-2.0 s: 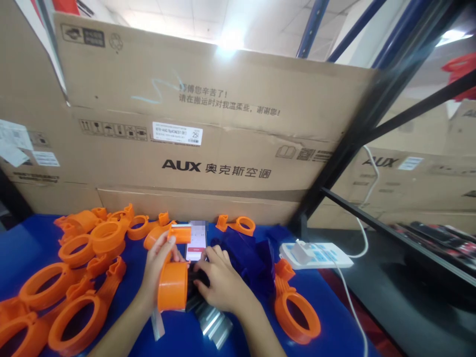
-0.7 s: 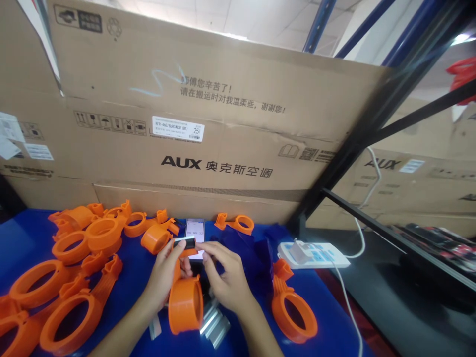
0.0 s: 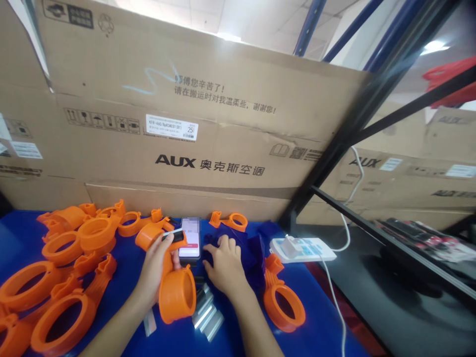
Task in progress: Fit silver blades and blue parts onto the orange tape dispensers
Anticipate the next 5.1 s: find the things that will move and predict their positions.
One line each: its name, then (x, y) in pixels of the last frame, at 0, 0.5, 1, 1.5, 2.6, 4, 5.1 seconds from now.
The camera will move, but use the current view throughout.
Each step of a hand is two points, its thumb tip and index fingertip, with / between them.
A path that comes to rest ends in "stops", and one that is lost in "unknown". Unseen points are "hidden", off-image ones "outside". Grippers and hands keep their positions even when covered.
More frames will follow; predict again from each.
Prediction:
orange tape dispenser: (176, 284) (177, 284) (181, 293) (182, 292) (183, 288) (173, 297) (174, 295)
black plastic insert: (177, 237) (179, 237) (186, 244) (184, 241) (180, 241) stops
small blue end cap: hidden (213, 247) (197, 246) (193, 242) (190, 239) (193, 250) (190, 249)
left hand: (174, 233)/(174, 242) (176, 234)/(175, 242) (183, 239)/(184, 251) (180, 238)/(181, 249) (179, 239)/(181, 244) (187, 249)/(184, 248) (186, 249)/(182, 250)
right hand: (206, 258)/(206, 248) (207, 243)/(208, 242) (202, 237)/(194, 233) (195, 250)/(191, 229) (197, 251)/(192, 240) (197, 259)/(191, 239) (198, 258)/(189, 238)

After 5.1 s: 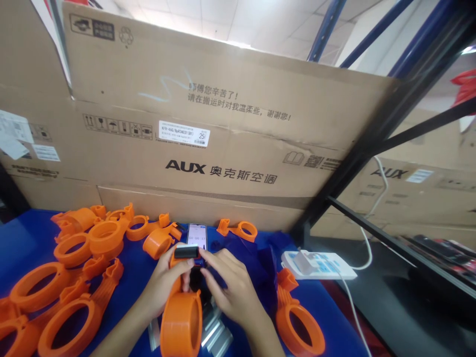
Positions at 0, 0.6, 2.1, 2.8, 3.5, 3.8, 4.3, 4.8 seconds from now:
orange tape dispenser: (181, 309) (180, 311) (179, 326) (190, 321) (184, 291) (185, 295) (192, 291) (192, 281)
black plastic insert: (186, 253) (187, 253) (190, 265) hidden hidden hidden hidden hidden
small blue end cap: (199, 260) (199, 261) (201, 274) (199, 268) (173, 242) (175, 243) (180, 252) (178, 254)
large blue plastic cover: hidden hidden hidden hidden (258, 249) (255, 254) (208, 262) (207, 258)
left hand: (194, 259)/(190, 260) (195, 258)/(190, 259) (196, 273)/(201, 248) (207, 270)/(213, 257) (175, 241)/(193, 241) (180, 242)/(195, 250) (187, 253)/(184, 241) (183, 254)/(175, 237)
right hand: (207, 270)/(199, 248) (207, 269)/(198, 250) (205, 262)/(197, 246) (204, 261)/(209, 255) (251, 248)/(252, 245) (247, 245)/(248, 245) (202, 273)/(204, 254) (205, 267)/(205, 250)

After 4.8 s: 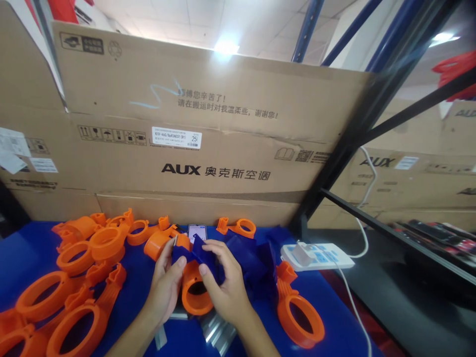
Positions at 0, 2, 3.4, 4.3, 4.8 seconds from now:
orange tape dispenser: (192, 280) (188, 269) (185, 252) (189, 278) (149, 284)
large blue plastic cover: (205, 256) (202, 263) (189, 267) (199, 238) hidden
left hand: (182, 255)/(174, 239) (174, 257)/(171, 235) (180, 253)/(168, 238) (195, 268)/(174, 226) unknown
right hand: (203, 265)/(202, 248) (199, 272)/(200, 252) (191, 280)/(183, 265) (210, 252)/(199, 239) (234, 252)/(212, 244)

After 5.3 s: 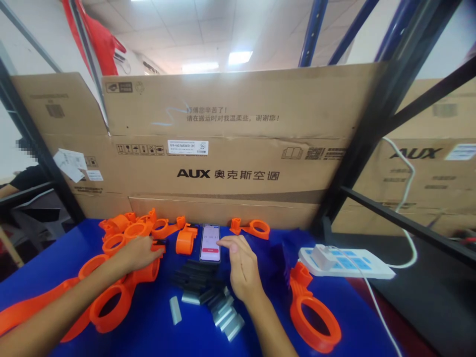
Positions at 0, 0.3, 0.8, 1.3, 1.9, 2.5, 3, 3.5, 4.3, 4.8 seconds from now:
orange tape dispenser: (147, 266) (147, 262) (147, 262) (147, 262) (157, 247) (162, 240) stops
orange tape dispenser: (165, 228) (167, 228) (165, 210) (214, 250) (218, 248) (210, 282) (205, 274) (171, 256) (182, 265) (195, 279)
silver blade: (176, 309) (176, 309) (176, 309) (176, 309) (176, 309) (176, 309) (176, 309) (176, 309) (225, 241) (224, 235)
left hand: (162, 247)/(157, 244) (166, 227)/(164, 225) (164, 215)/(165, 212) (182, 290)/(193, 262) (172, 254)/(173, 234) (213, 253)/(223, 246) (202, 243)/(204, 231) (172, 226)/(177, 240) (188, 237)/(190, 241) (200, 245)/(202, 244)
right hand: (234, 244)/(216, 243) (217, 248)/(209, 245) (210, 253)/(204, 248) (214, 241)/(212, 242) (221, 238)/(220, 246) (211, 244)/(207, 262) (213, 245)/(219, 258) (172, 324)/(173, 282) (227, 235)/(227, 244) (223, 235)/(221, 238)

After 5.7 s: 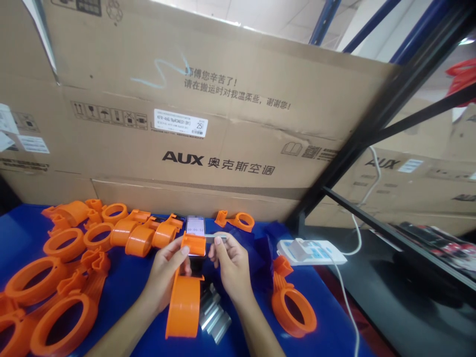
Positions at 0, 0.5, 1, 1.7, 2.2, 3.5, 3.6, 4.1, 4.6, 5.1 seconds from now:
orange tape dispenser: (185, 293) (184, 292) (159, 278) (167, 271) (187, 290) (176, 284) (176, 287) (177, 294) stops
silver blade: (216, 236) (199, 236) (179, 223) (177, 221) hidden hidden hidden hidden hidden hidden
black plastic insert: hidden hidden hidden (208, 245) (200, 243) (178, 234) (180, 237) (186, 240) stops
small blue end cap: hidden hidden hidden hidden hidden hidden hidden (221, 250) (203, 247) (200, 247)
left hand: (191, 245)/(193, 247) (193, 245)/(196, 247) (171, 230)/(170, 252) (171, 229)/(172, 241) (196, 251)/(193, 236) (177, 236)/(173, 244) (179, 236)/(174, 245) (183, 240)/(184, 247) (183, 240)/(188, 237) (181, 240)/(186, 237)
right hand: (216, 235)/(210, 241) (206, 248)/(206, 223) (212, 246)/(206, 241) (208, 250)/(206, 247) (207, 250)/(203, 237) (215, 273)/(213, 264) (214, 272)/(213, 265) (214, 248)/(212, 250) (204, 253)/(198, 234) (199, 255)/(199, 239)

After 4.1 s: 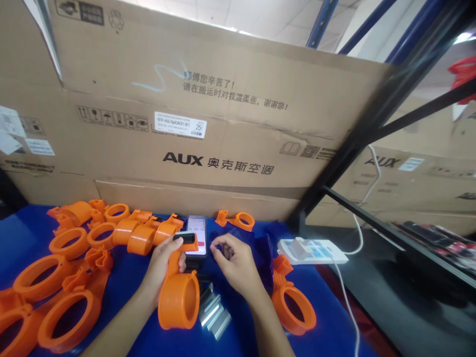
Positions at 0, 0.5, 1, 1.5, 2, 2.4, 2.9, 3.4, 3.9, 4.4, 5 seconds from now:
orange tape dispenser: (178, 290) (179, 292) (180, 289) (176, 292) (175, 293) (177, 292) (183, 292) (182, 289) (182, 290) (187, 308) (186, 307)
small blue end cap: (220, 248) (203, 244) (200, 245) (202, 247) (202, 249) (203, 246) (201, 248) (201, 249) (201, 250) (199, 261) (195, 257)
left hand: (183, 238)/(184, 245) (183, 238)/(188, 236) (181, 238)/(186, 235) (182, 238)/(187, 235) (182, 237)/(187, 235) (186, 238)/(190, 235) (192, 240)/(194, 232) (196, 248)/(193, 229) (199, 256)/(195, 234) (200, 260)/(201, 248) (194, 256)/(195, 246)
right hand: (213, 246)/(212, 248) (203, 250)/(198, 232) (199, 252)/(199, 237) (204, 254)/(200, 240) (199, 257)/(198, 234) (203, 254)/(205, 228) (204, 257)/(202, 234) (203, 259)/(200, 237) (202, 261)/(199, 237) (203, 255)/(200, 235) (200, 252)/(198, 242)

